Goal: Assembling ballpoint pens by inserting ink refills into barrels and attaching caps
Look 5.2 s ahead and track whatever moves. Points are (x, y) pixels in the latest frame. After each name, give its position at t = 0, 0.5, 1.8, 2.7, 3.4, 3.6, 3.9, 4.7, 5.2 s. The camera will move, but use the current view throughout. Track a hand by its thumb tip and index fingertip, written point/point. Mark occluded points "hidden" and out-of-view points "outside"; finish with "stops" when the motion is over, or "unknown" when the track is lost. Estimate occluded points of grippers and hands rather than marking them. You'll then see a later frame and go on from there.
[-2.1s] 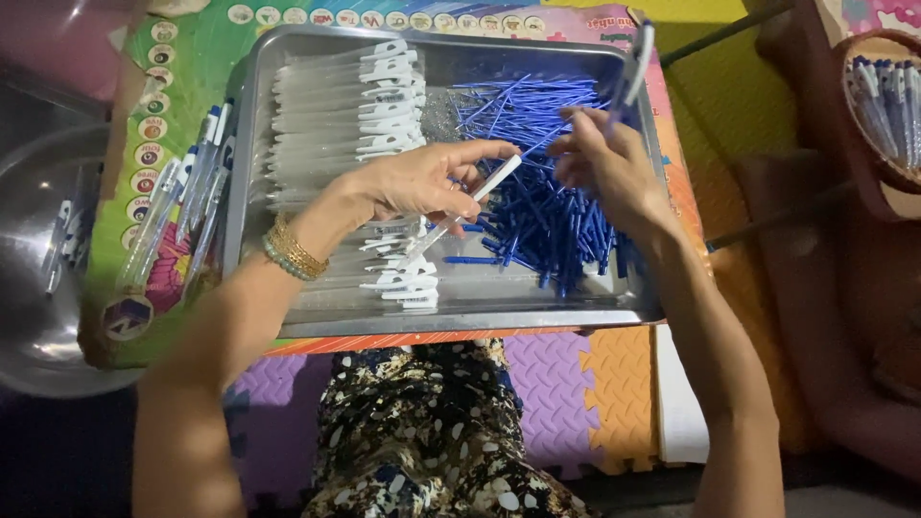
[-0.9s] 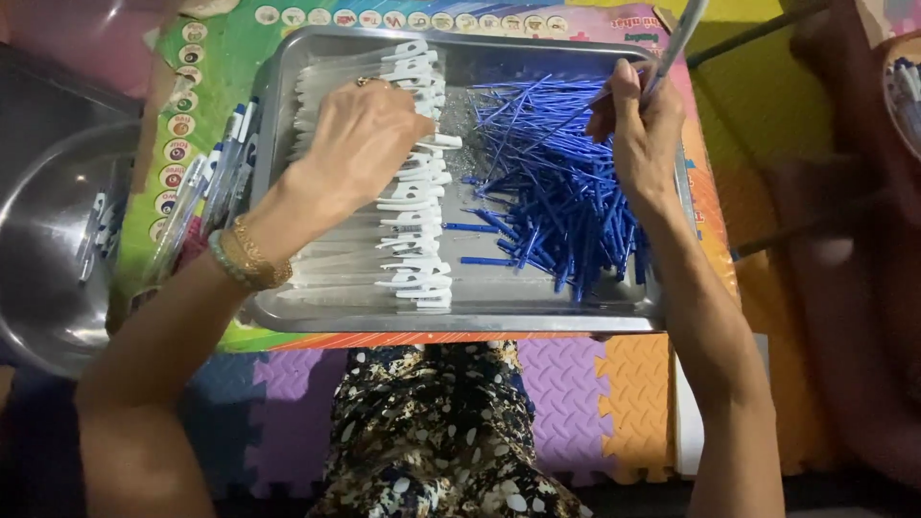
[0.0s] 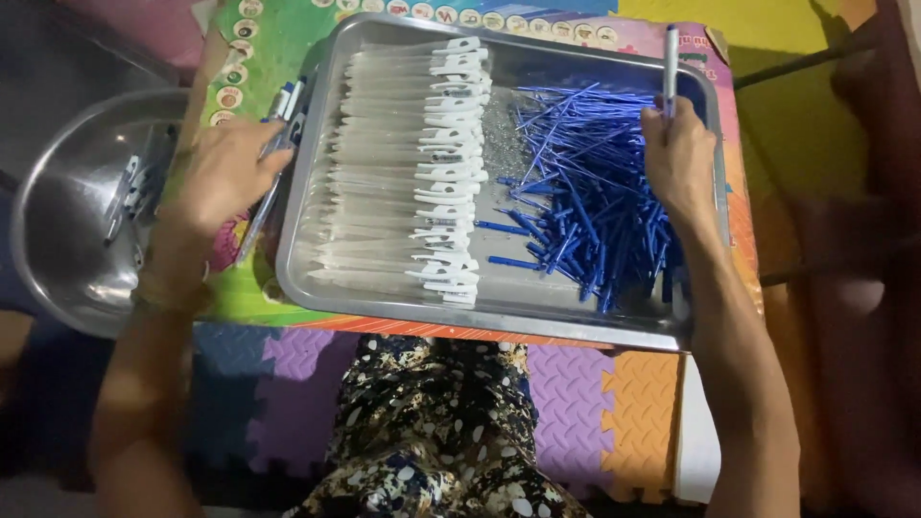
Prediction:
clear pen with white clip and blue button: (671, 98) (675, 99) (705, 142) (681, 141) (577, 218) (705, 167) (683, 95) (781, 56) (781, 141)
clear pen barrel with white clip: hidden (246, 180) (539, 121) (542, 144) (527, 158) (528, 159) (532, 186) (522, 202) (526, 209)
blue ink refill: hidden hidden hidden hidden hidden hidden hidden (684, 96) (626, 199)
left hand: (291, 153)/(282, 122) (261, 142)/(273, 118) (548, 131)/(565, 86) (557, 157)/(572, 112) (551, 159)/(559, 124) (547, 168)/(563, 137) (545, 194)/(573, 165) (537, 210)/(574, 146) (537, 217)/(581, 149)
right hand: (654, 109)/(654, 105) (657, 106)/(656, 100) (685, 111)/(620, 136) (576, 118)/(590, 123) (537, 156)/(537, 159) (624, 124)/(599, 131) (604, 131)/(581, 124) (790, 36)/(759, 34) (753, 132)/(730, 147)

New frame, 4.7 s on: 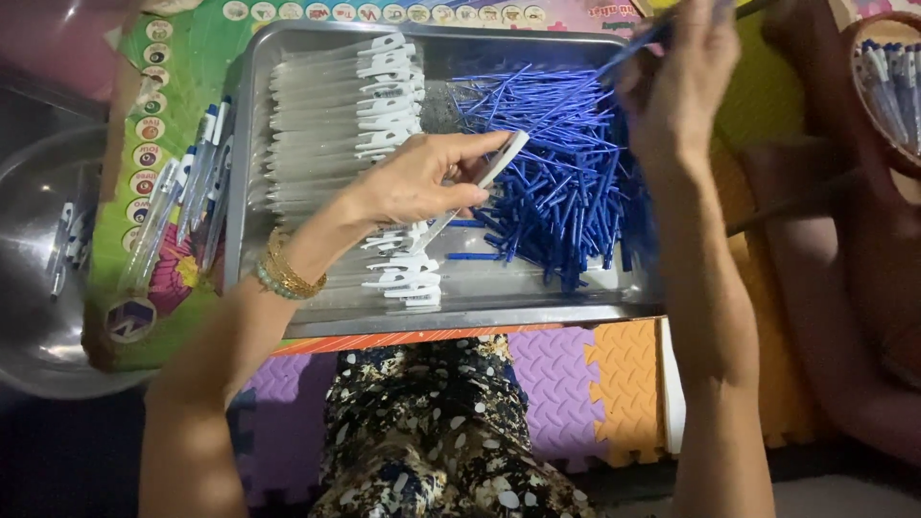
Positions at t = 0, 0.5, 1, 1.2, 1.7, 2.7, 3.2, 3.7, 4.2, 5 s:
clear pen with white clip and blue button: (691, 14) (706, 98) (707, 105) (652, 130) (688, 38) (616, 34) (605, 24) (607, 24) (603, 35) (622, 65)
clear pen barrel with white clip: (468, 194) (473, 200) (476, 210) (468, 206) (445, 138) (340, 62) hidden hidden hidden hidden
clear pen barrel with white clip: hidden hidden hidden hidden hidden hidden hidden hidden (186, 211) (456, 112)
blue ink refill: (607, 66) (571, 176) (575, 165) hidden hidden hidden hidden hidden hidden hidden
left hand: (482, 200)/(510, 131) (485, 206)/(518, 132) (494, 216)/(523, 146) (474, 214)/(512, 146) (457, 148)/(493, 83) (374, 80)/(379, 58) (378, 106)/(377, 67) (232, 143)/(211, 103) (225, 172)/(208, 154) (461, 110)/(475, 81)
right hand: outside (680, 93)/(662, 110) (672, 109)/(659, 128) (634, 153)/(630, 134) (646, 39)/(635, 44) (599, 42)/(598, 42) (595, 46)/(592, 56) (595, 49)/(590, 53) (591, 53)/(586, 61) (560, 65)/(566, 72)

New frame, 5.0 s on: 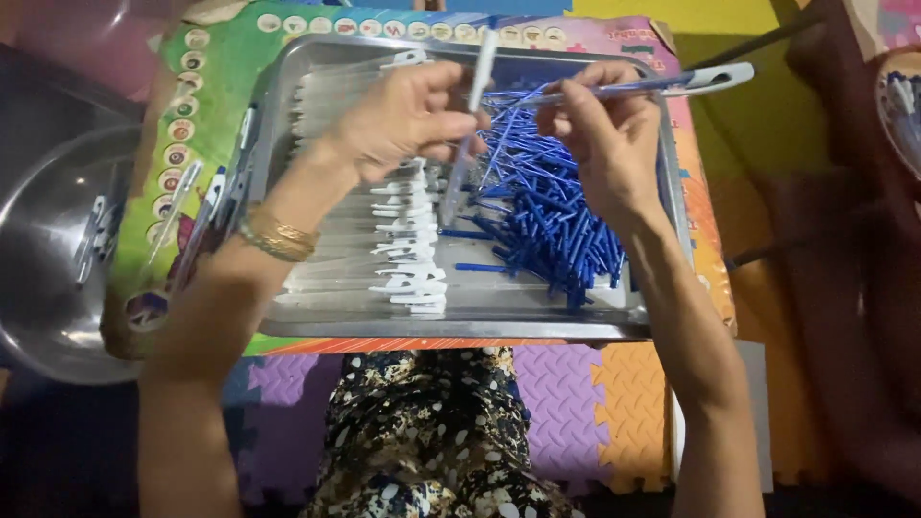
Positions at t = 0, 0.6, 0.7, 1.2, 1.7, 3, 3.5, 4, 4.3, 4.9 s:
clear pen with white clip and blue button: (633, 88) (604, 103) (604, 101) (589, 121) (659, 74) (584, 91) (681, 51) (673, 57) (672, 55) (663, 62)
clear pen barrel with white clip: (469, 127) (486, 149) (484, 150) (480, 159) (483, 166) (473, 226) (432, 144) (409, 110) (392, 85) (361, 262)
blue ink refill: hidden hidden hidden hidden hidden (536, 152) (554, 136) (573, 121) (584, 111) hidden
left hand: (475, 124)/(489, 97) (490, 155)/(510, 120) (491, 154)/(507, 121) (492, 158)/(504, 126) (493, 164)/(511, 134) (485, 227)/(527, 152) (449, 147)/(469, 134) (468, 121)/(467, 125) (406, 89)/(417, 77) (363, 278)/(373, 261)
right hand: (572, 85)/(578, 92) (525, 111)/(540, 110) (526, 108)/(539, 108) (516, 118)/(527, 120) (591, 80)/(552, 94) (553, 125)/(554, 151) (653, 58)/(646, 70) (647, 63)/(643, 74) (647, 64)/(645, 70) (640, 70)/(643, 74)

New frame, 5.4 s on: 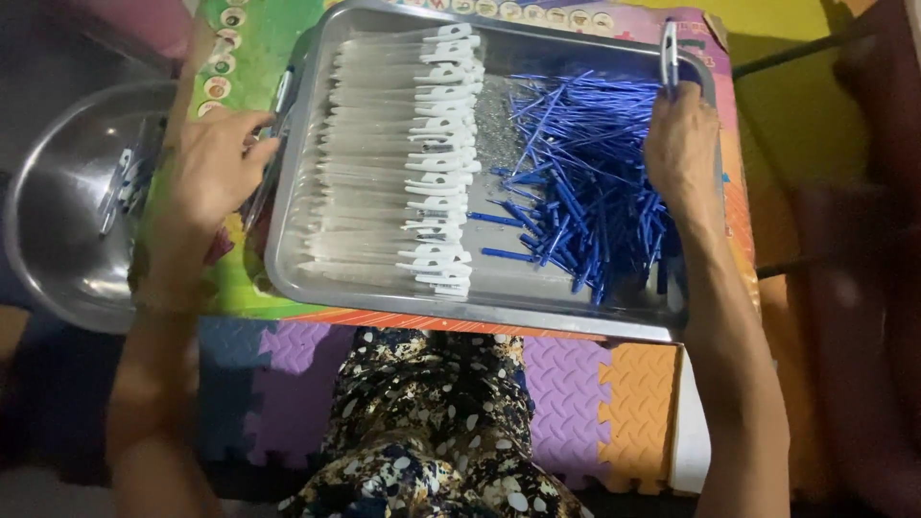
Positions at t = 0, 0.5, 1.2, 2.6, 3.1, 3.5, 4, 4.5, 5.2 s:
clear pen with white clip and blue button: (671, 79) (658, 77) (673, 119) (550, 234) (624, 63) (657, 54) (665, 146) (628, 97) (715, 74)
clear pen barrel with white clip: hidden (250, 167) (504, 150) (501, 163) (509, 201) (508, 217) (501, 202) (487, 150) (465, 63)
left hand: (276, 140)/(271, 115) (270, 149)/(273, 126) (507, 154)/(529, 123) (525, 160)/(532, 143) (525, 203)/(548, 181) (514, 225)/(552, 149) (509, 212)/(553, 143) (561, 190)/(547, 145) (446, 33)/(456, 51)
right hand: (666, 90)/(666, 101) (651, 90)/(655, 127) (596, 120)/(607, 111) (516, 174)/(512, 166) (576, 111)/(554, 103) (615, 72)/(601, 115) (621, 167)/(637, 162) (575, 120)/(567, 151) (657, 98)/(649, 116)

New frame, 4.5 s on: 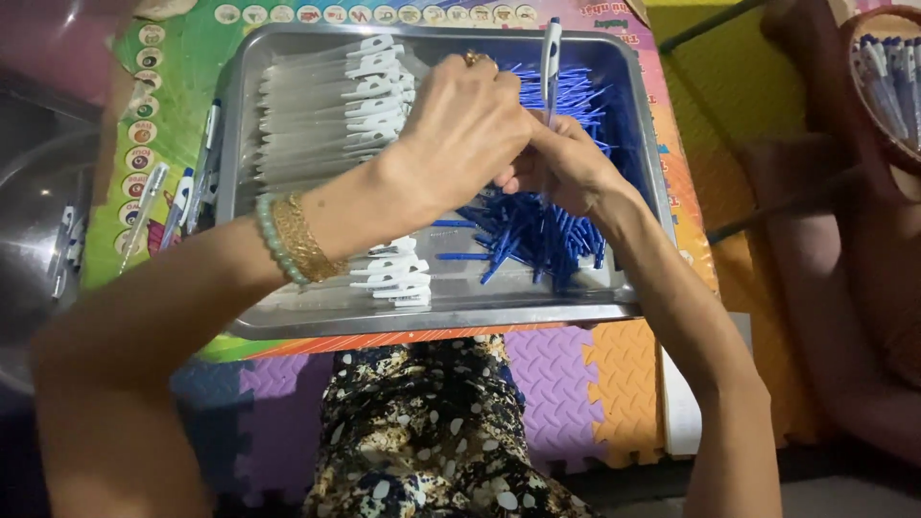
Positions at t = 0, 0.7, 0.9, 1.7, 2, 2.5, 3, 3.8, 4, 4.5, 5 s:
clear pen with white clip and blue button: (551, 86) (632, 53) (622, 58) (597, 72) (596, 71) (585, 86) (583, 86) (595, 151) (604, 153) (601, 153) (585, 153)
clear pen barrel with white clip: (422, 158) (381, 76) (365, 123) hidden hidden hidden hidden hidden hidden hidden hidden
clear pen barrel with white clip: (206, 155) (206, 155) (206, 155) (206, 155) (206, 155) (206, 155) (193, 185) (450, 138) (460, 147) (459, 158) (455, 165)
left hand: (505, 185)/(483, 144) (356, 49)/(371, 66) (357, 94)/(372, 100) (218, 179)/(225, 144) (198, 174)/(193, 164) (219, 162)/(206, 161) (225, 160)/(205, 136) (466, 161)/(470, 141) (479, 174)/(486, 141) (487, 181)/(488, 134) (480, 175)/(478, 145)
right hand: (504, 116)/(503, 147) (582, 83)/(578, 101) (580, 85)/(573, 106) (587, 86)/(594, 106) (590, 89)/(600, 110) (592, 103)/(602, 107) (592, 104)/(607, 123) (504, 138)/(516, 133) (518, 133)/(532, 138) (505, 132)/(520, 135) (497, 133)/(509, 137)

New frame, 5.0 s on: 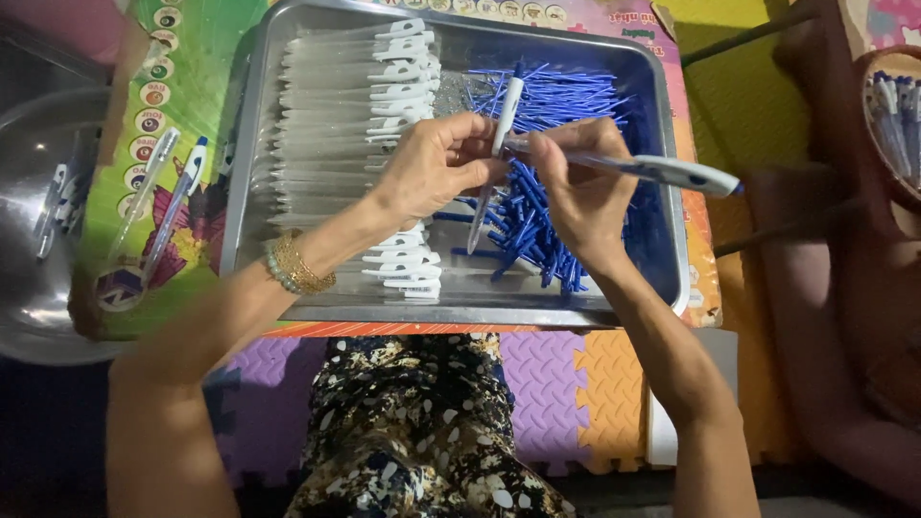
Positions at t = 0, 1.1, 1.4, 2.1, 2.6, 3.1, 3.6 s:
clear pen with white clip and blue button: (622, 163) (623, 54) (771, 53) (610, 87) (625, 90) (647, 92) (607, 105)
clear pen barrel with white clip: (494, 163) (489, 203) (478, 216) (523, 156) (471, 94) (416, 84) hidden
left hand: (510, 175)/(510, 145) (498, 214)/(527, 156) (489, 229)/(523, 152) (545, 184)/(544, 159) (477, 97)/(475, 106) (394, 54)/(395, 91) (359, 221)/(372, 205)
right hand: (534, 135)/(545, 139) (574, 95)/(565, 124) (722, 54)/(692, 88) (572, 117)/(548, 145) (577, 127)/(574, 140) (613, 111)/(604, 126) (594, 123)/(603, 135)

